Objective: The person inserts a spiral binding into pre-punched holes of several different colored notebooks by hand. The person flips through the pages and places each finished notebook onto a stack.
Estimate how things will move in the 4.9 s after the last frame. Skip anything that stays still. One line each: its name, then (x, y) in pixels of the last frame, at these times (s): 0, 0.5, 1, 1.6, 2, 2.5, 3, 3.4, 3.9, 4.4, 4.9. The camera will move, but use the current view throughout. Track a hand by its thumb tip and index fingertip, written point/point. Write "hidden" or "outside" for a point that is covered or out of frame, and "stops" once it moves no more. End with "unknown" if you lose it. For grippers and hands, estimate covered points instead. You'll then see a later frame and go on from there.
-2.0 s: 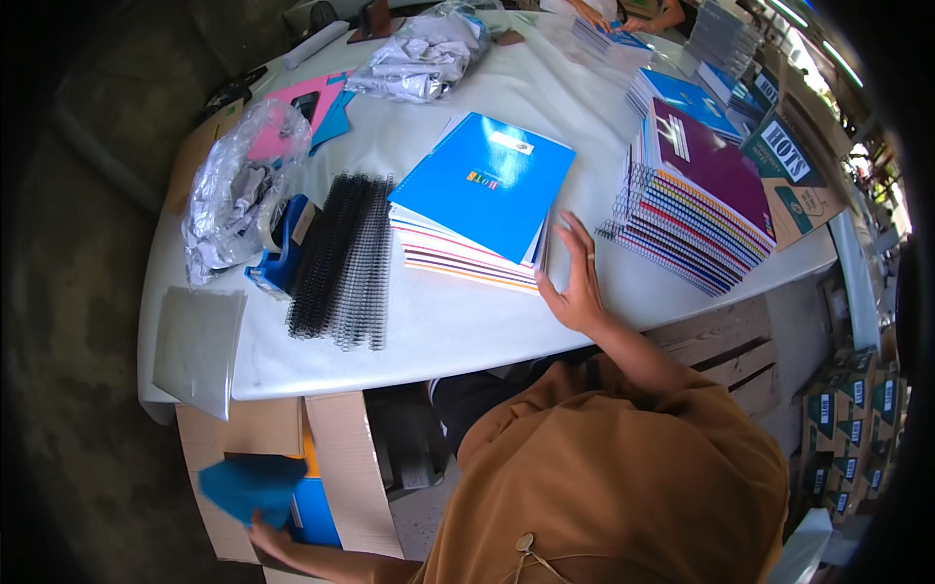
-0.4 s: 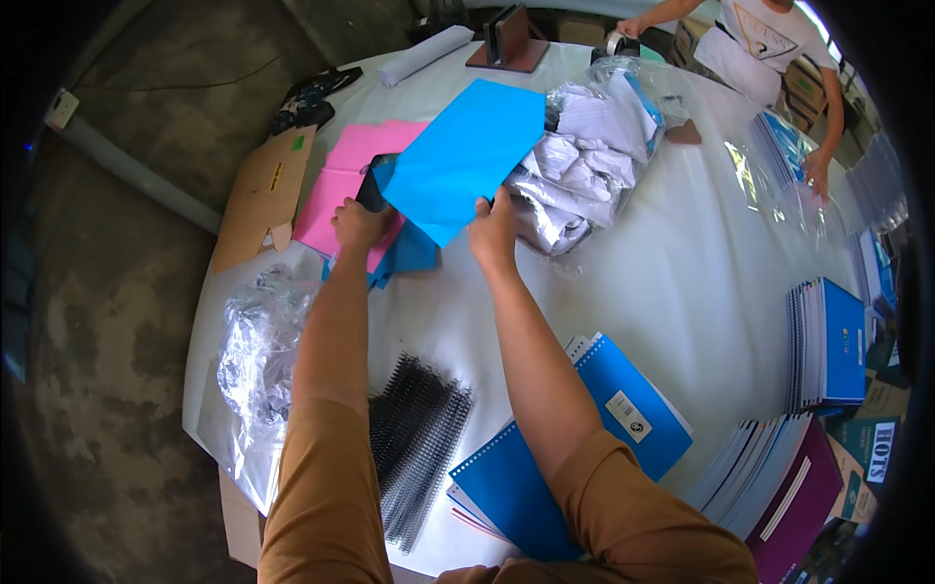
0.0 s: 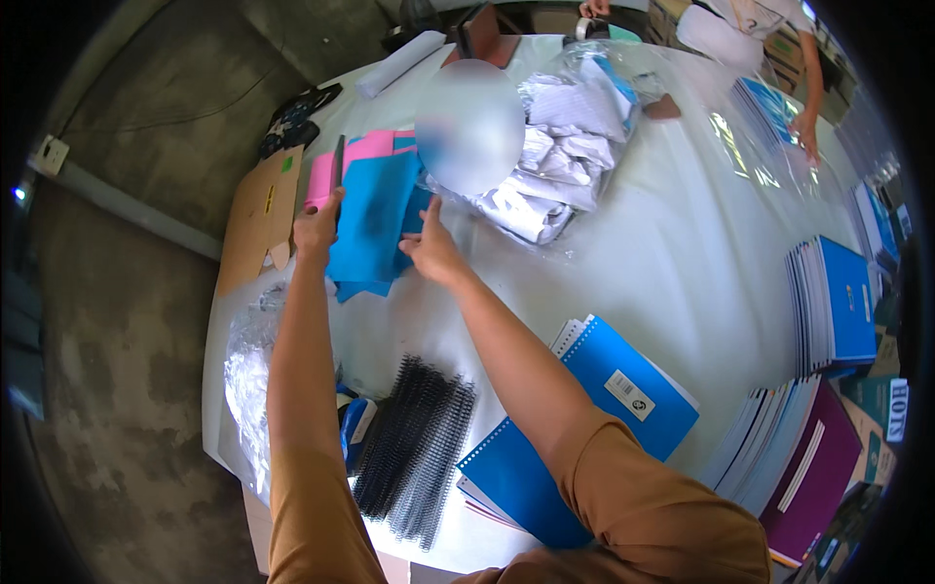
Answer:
blue paper sheet: (373, 216) (338, 200) stops
black smartphone: (337, 172) (367, 218) stops
light blue notebook: (581, 431) (581, 431) (581, 431) (584, 416) (565, 411) (598, 386) (603, 366) (576, 550) (628, 528) (606, 522) (629, 572)
left hand: (344, 190)/(329, 212) (373, 217)/(345, 207) outside/(595, 580) (605, 478)/(591, 469) (590, 465)/(571, 453) (617, 454)/(606, 425) (561, 470)/(554, 444) outside/(539, 574) (554, 538)/(550, 529) (524, 527)/(527, 515) (420, 429)/(399, 416)
right hand: (410, 236)/(429, 200) (470, 125)/(542, 31) unknown

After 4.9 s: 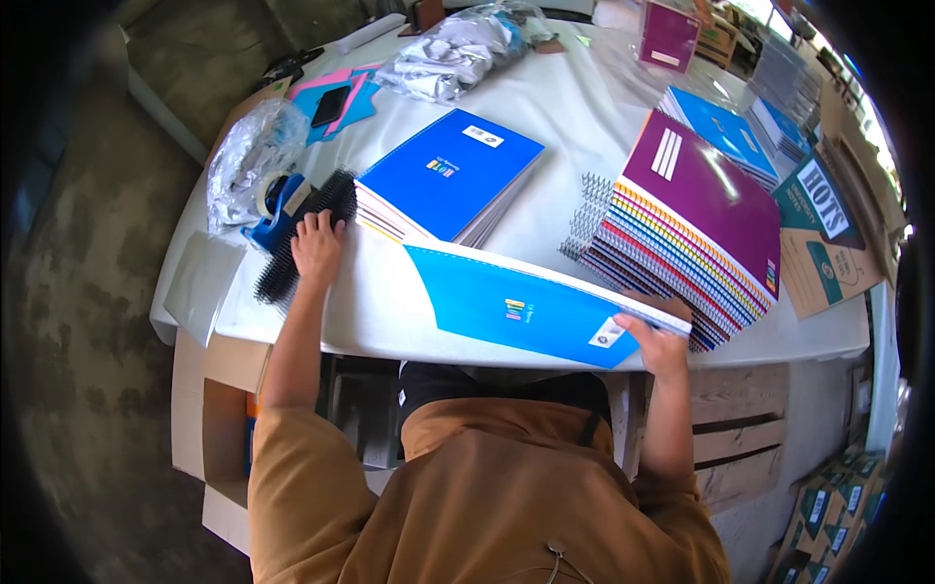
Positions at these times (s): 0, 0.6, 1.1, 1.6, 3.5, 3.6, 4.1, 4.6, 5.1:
light blue notebook: (535, 307) (532, 317) (532, 281) (535, 282) (531, 303) (537, 303) (508, 324) (514, 339) (517, 325)
black spiral binding coil: hidden (317, 206) (351, 228) (354, 229) (376, 216) (376, 216) (365, 241) (380, 276) (404, 260)
left hand: (341, 223)/(327, 214) (329, 200)/(316, 200) (387, 208)/(398, 216) (400, 213)/(393, 226) (468, 331)/(441, 240) (471, 356)/(450, 263) (429, 269)/(316, 196) (483, 350)/(443, 270) (475, 371)/(464, 333)
right hand: (619, 314)/(616, 296) (614, 320)/(611, 301) (617, 296)/(620, 273) (620, 299)/(624, 276) (592, 342)/(593, 311) (592, 342)/(593, 312) (567, 358)/(568, 332) (559, 366)/(561, 336) (557, 354)/(560, 323)

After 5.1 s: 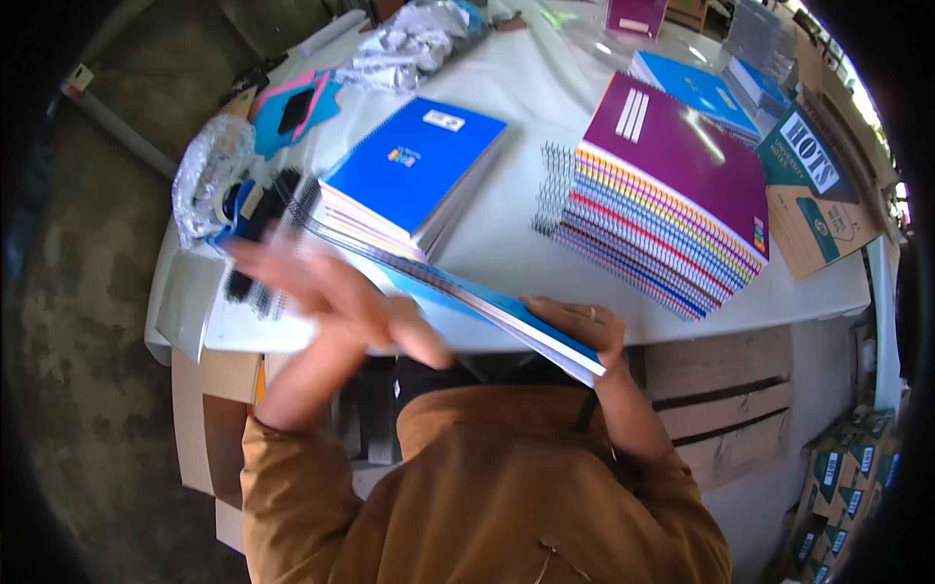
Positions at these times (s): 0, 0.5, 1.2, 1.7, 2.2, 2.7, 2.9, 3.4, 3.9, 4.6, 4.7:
light blue notebook: (478, 310) (486, 286) (486, 288) (489, 266) (464, 273) (489, 306) (604, 306) (700, 160) (684, 158) stops
black spiral binding coil: (373, 254) (421, 212) (458, 257) (458, 241) (475, 243) (510, 287) (614, 275) (685, 205) (668, 194) stops
left hand: (457, 359)/(435, 322) (526, 221)/(480, 215) (505, 321)/(423, 219) (504, 307)/(478, 255) (566, 388)/(550, 251) (553, 321)/(571, 305) (571, 267)/(581, 204) (619, 151)/(611, 128) (438, 200)/(420, 190) (405, 187)/(399, 182) (416, 194)/(416, 179)
right hand: (534, 336)/(533, 304) (552, 299)/(540, 269) (536, 325)/(530, 294) (511, 317)/(511, 273) (517, 317)/(517, 266) (533, 314)/(534, 290) (619, 296)/(621, 257) (764, 246)/(758, 229) (738, 302)/(768, 288) (517, 280)/(508, 255) (499, 250)/(487, 235)

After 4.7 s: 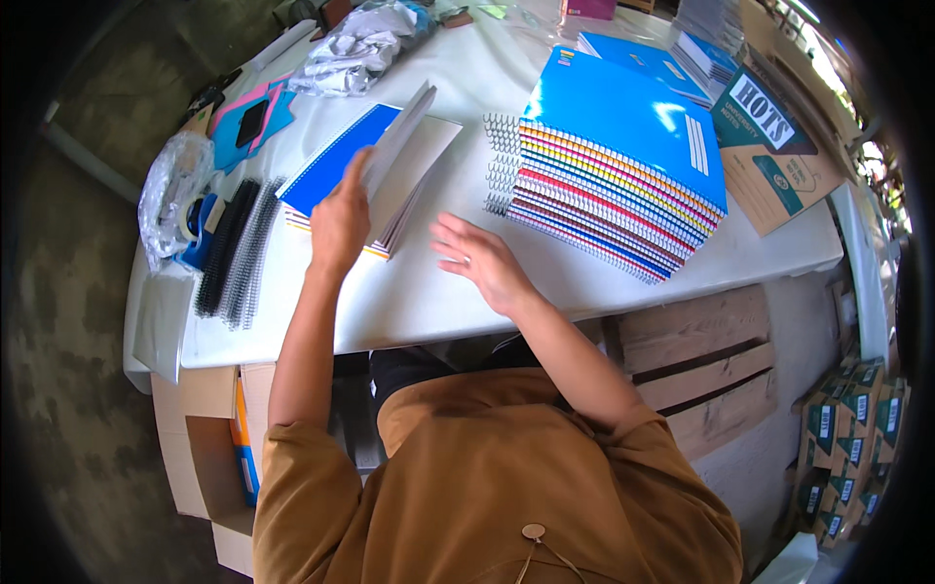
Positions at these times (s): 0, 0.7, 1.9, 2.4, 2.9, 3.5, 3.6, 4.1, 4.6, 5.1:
dark blue notebook: (354, 161) (348, 161) (443, 247) (454, 251) (458, 255) (453, 235) (442, 240) (457, 231) (453, 226) (450, 227)
black spiral binding coil: hidden hidden hidden hidden hidden hidden (248, 257) (265, 222) (279, 233) (276, 233)
left hand: (365, 190)/(364, 176) (382, 218)/(379, 181) (382, 287)/(378, 275) (397, 280)/(393, 267) (401, 282)/(392, 268) (285, 241)/(286, 228) (265, 241)/(246, 239) (257, 197)/(262, 177) (307, 201)/(313, 212) (311, 184)/(307, 205)

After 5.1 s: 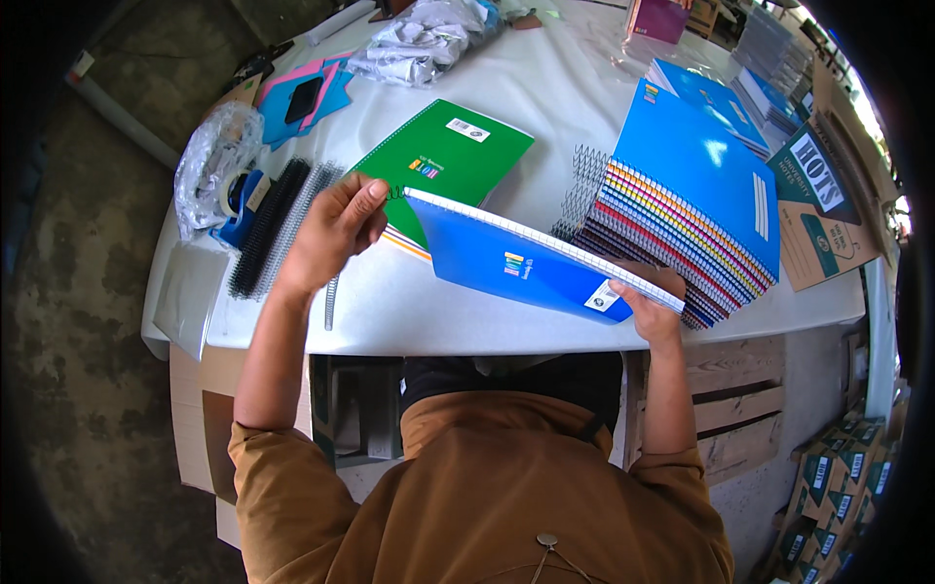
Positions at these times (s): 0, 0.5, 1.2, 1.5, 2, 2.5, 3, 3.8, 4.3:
dark blue notebook: (532, 258) (535, 270) (530, 270) (533, 269) (526, 268) (522, 278) (511, 290) (510, 320) (502, 321)
black spiral binding coil: (340, 234) (339, 224) (342, 215) (348, 208) (349, 204) (353, 210) (341, 201) (369, 223) (409, 265)
left hand: (385, 187)/(376, 207) (401, 208)/(405, 188) (394, 221)/(402, 195) (409, 210)/(417, 177) (408, 215)/(406, 186) (410, 240)/(418, 192) (466, 316)/(416, 231) (479, 317)/(423, 256) (507, 355)/(469, 253)
right hand: (615, 279)/(609, 262) (619, 282)/(613, 267) (610, 286)/(609, 270) (607, 285)/(606, 268) (599, 292)/(593, 271) (597, 299)/(588, 275) (572, 336)/(575, 300) (550, 350)/(556, 312) (551, 342)/(547, 312)

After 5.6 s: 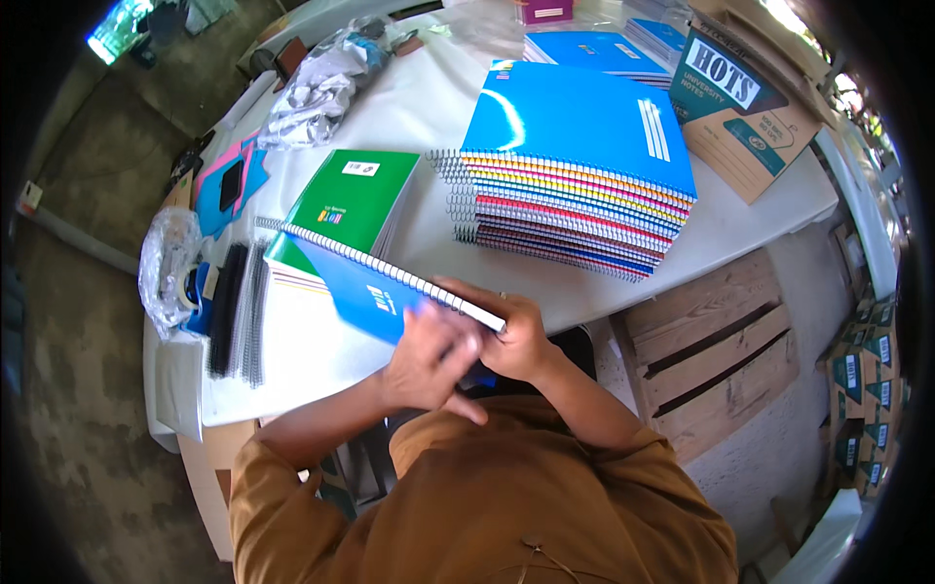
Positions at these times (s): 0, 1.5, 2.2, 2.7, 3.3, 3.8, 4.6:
dark blue notebook: (387, 289) (446, 13) (590, 116) (583, 115) stops
green notebook: (345, 209) (345, 209) (345, 209) (345, 209) (376, 206) (432, 318) (426, 286)
black spiral binding coil: (370, 261) hidden (591, 65) (584, 61) stops
left hand: (489, 406)/(453, 328) (402, 75)/(402, 56) (477, 107)/(465, 127) (386, 186)/(363, 188) (279, 350)/(277, 331) (322, 333)/(331, 309) (368, 312)/(367, 295)
right hand: (450, 328)/(439, 279) (690, 128)/(738, 127) (692, 160)/(689, 156) (726, 232)/(734, 218) (526, 230)/(452, 264) (498, 269)/(485, 252) (496, 274)/(495, 263)

